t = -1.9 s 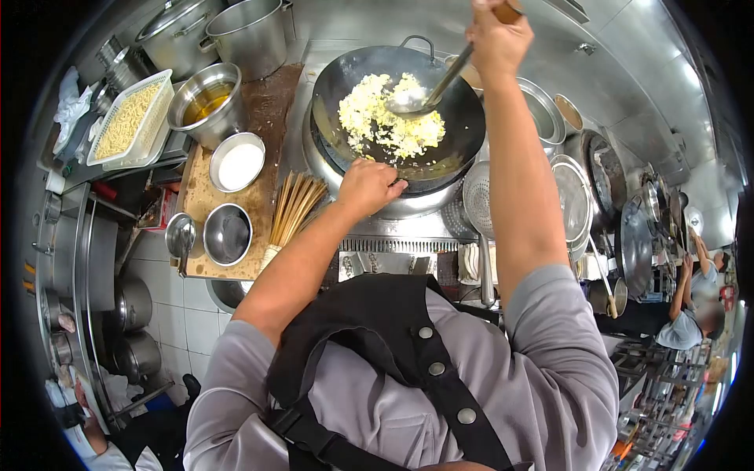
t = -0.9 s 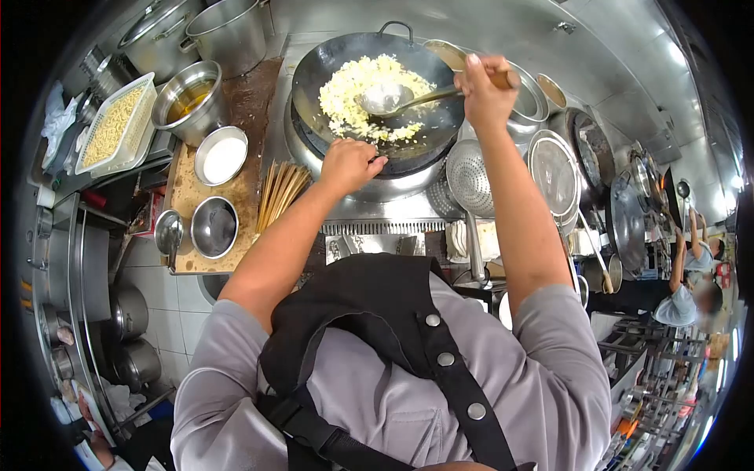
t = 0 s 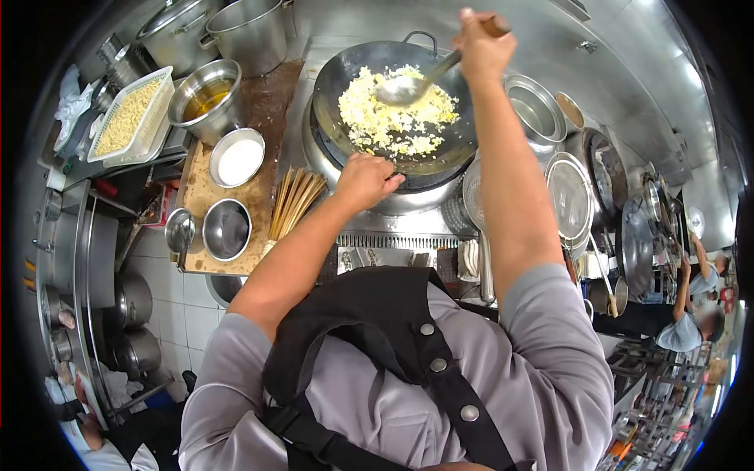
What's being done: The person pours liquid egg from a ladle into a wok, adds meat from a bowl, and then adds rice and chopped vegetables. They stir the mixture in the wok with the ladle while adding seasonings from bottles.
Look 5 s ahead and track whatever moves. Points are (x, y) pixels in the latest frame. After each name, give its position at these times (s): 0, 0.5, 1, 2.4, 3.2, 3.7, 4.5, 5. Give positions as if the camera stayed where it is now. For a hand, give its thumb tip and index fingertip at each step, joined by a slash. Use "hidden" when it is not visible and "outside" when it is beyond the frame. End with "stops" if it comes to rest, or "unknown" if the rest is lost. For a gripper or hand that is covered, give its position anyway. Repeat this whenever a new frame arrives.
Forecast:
black wok: (395, 108) (400, 112) (397, 112) (400, 110) (403, 112) (398, 122) (392, 127) (390, 149)
steel ladle with wooden handle: (441, 68) (476, 100) (442, 120) (450, 84) (463, 111) (452, 113) (448, 103) (463, 92)
left hand: (401, 180)/(384, 179) (402, 180)/(383, 180) (402, 178)/(382, 179) (403, 179)/(384, 179) (405, 178)/(383, 178) (420, 214)/(397, 214) (413, 214)/(388, 217) (401, 243)/(378, 245)
right hand: (469, 15)/(476, 26) (535, 61)/(536, 72) (492, 70)/(495, 83) (480, 37)/(488, 45) (485, 63)/(492, 75) (498, 46)/(506, 58) (487, 31)/(491, 41) (504, 17)/(507, 31)

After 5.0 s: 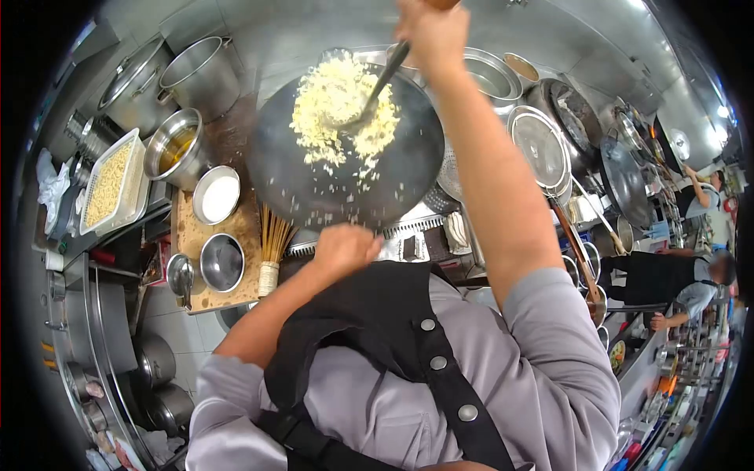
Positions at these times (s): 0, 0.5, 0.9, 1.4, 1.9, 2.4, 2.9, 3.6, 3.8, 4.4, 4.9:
black wok: (346, 147) (345, 137) (345, 137) (346, 126) (348, 126) (345, 153) (344, 136) (346, 109) stops
steel ladle with wooden handle: (389, 73) (413, 83) (407, 80) (395, 98) (406, 81) (391, 75) (415, 59) (375, 66) (374, 66) (419, 81) (394, 100)
left hand: (379, 230)/(359, 238) (380, 223)/(358, 229) (378, 221)/(358, 226) (376, 191)/(356, 198) (377, 204)/(360, 210) (377, 239)/(358, 243) (368, 209)/(350, 214) (368, 172)/(354, 177) stops
right hand: outside/(411, 7) outside outside (412, 0)/(422, 8) (436, 9)/(440, 16) outside outside (363, 5)/(374, 12) (372, 5)/(379, 17) (443, 18)/(450, 26) (405, 42)/(415, 50)

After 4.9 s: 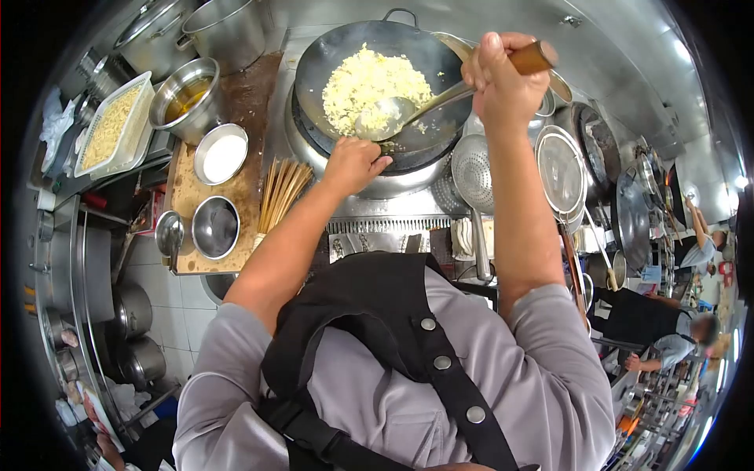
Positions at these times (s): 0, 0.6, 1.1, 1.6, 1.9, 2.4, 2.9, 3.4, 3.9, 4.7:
black wok: (383, 88) (374, 88) (382, 89) (384, 87) (385, 88) (382, 107) (384, 115) (387, 114) (393, 106) (384, 111)
steel ladle with wooden handle: (445, 97) (397, 50) (433, 72) (428, 126) (414, 126) (431, 182) (442, 191) (446, 206) (440, 188) (485, 143)
left hand: (389, 159)/(372, 159) (389, 158)/(372, 160) (391, 159)/(375, 161) (391, 157)/(374, 161) (392, 158)/(374, 161) (401, 173)/(381, 180) (395, 210)/(371, 211) (398, 191)/(373, 193) (408, 173)/(385, 176) (399, 183)/(377, 185)
right hand: (474, 38)/(481, 49) outside/(411, 8) (465, 11)/(471, 22) (465, 165)/(452, 136) (426, 174)/(426, 149) (480, 262)/(471, 214) (483, 272)/(478, 227) (494, 289)/(487, 248) (482, 267)/(477, 227) (474, 211)/(486, 185)

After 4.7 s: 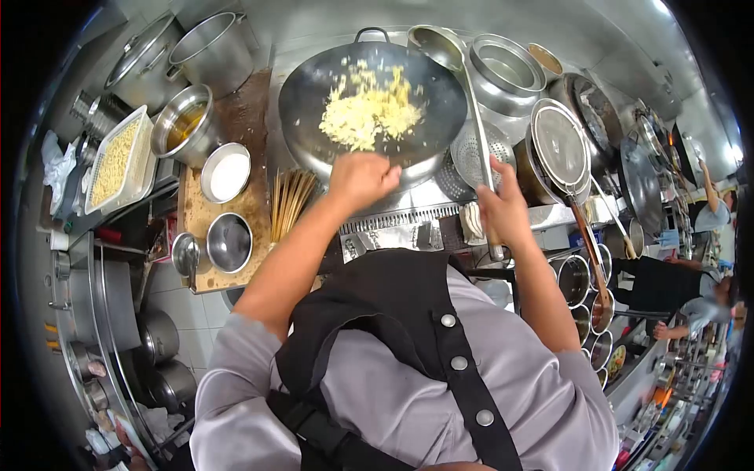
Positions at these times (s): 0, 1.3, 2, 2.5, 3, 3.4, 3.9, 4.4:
black wok: (372, 108) (372, 86) (373, 85) (373, 84) (375, 103) (379, 105) (377, 104) (376, 98)
steel ladle with wooden handle: (476, 124) (388, 108) (417, 116) (433, 86) (436, 166) (446, 183) (465, 166) (431, 153)
left hand: (397, 175)/(377, 180) (387, 155)/(374, 158) (387, 154)/(373, 158) (389, 153)/(373, 160) (404, 155)/(385, 166) (401, 168)/(381, 175) (401, 165)/(379, 173) (400, 175)/(379, 183)
right hand: (475, 192)/(484, 165) (397, 140)/(399, 129) (431, 151)/(432, 138) (433, 126)/(439, 111) (496, 233)/(484, 196) (502, 255)/(493, 218) (507, 234)/(500, 200) (474, 221)/(468, 186)

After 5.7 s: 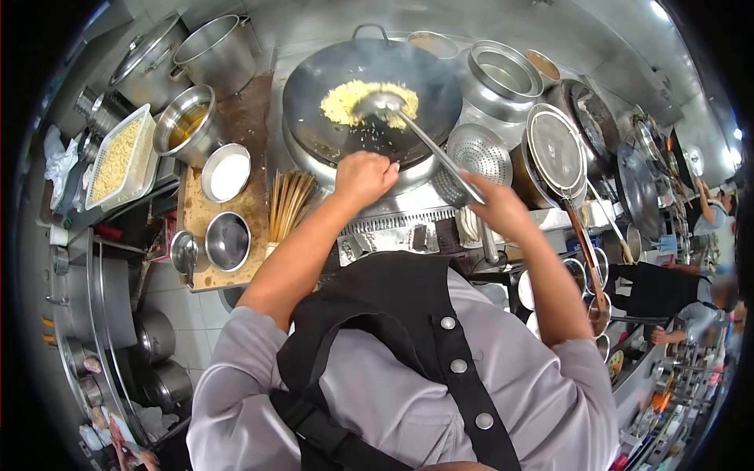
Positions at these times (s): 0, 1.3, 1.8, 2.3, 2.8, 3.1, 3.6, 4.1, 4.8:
steel ladle with wooden handle: (431, 146) (425, 124) (419, 123) (398, 130) (421, 135) (439, 176) (431, 139) (397, 126) (410, 100)
left hand: (398, 173)/(379, 179) (440, 281)/(439, 263) (459, 288)/(467, 274) (391, 153)/(382, 147) (407, 202)/(387, 209) (400, 174)/(378, 180) (393, 155)/(373, 162) stops
right hand: (483, 208)/(471, 174) (453, 163)/(445, 151) (438, 153)/(432, 143) (446, 176)/(433, 148) (460, 204)/(456, 172) (495, 248)/(484, 213) (434, 189)/(444, 166) (409, 169)/(414, 152) (414, 142)/(418, 126)

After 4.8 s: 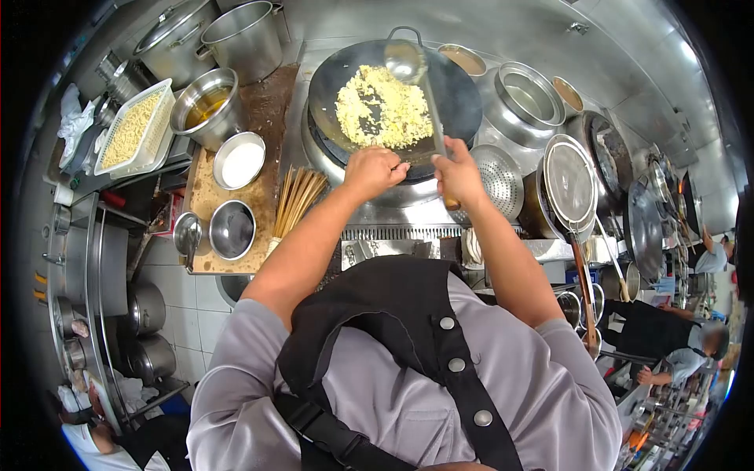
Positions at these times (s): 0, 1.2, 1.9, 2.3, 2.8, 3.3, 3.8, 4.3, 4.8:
black wok: (395, 102) (396, 121) (390, 118) (390, 177) (404, 204) (400, 209) stops
steel ladle with wooden handle: (434, 115) (456, 159) (516, 245) (492, 266) (493, 287) (493, 287) (493, 287) (493, 287) hidden
steel bowl for chopped vegetables: hidden hidden hidden hidden outside outside outside (543, 378) (450, 269)
left hand: (407, 167)/(390, 171) (411, 210)/(392, 211) (412, 199)/(396, 203) (406, 295)/(386, 293) (413, 314)/(399, 308) outside outside outside outside
right hand: (432, 158)/(437, 143) (475, 229)/(478, 199) (494, 304)/(512, 283) (479, 315)/(497, 297) (414, 439)/(419, 433) outside outside (525, 439)/(500, 443) (464, 295)/(453, 298)

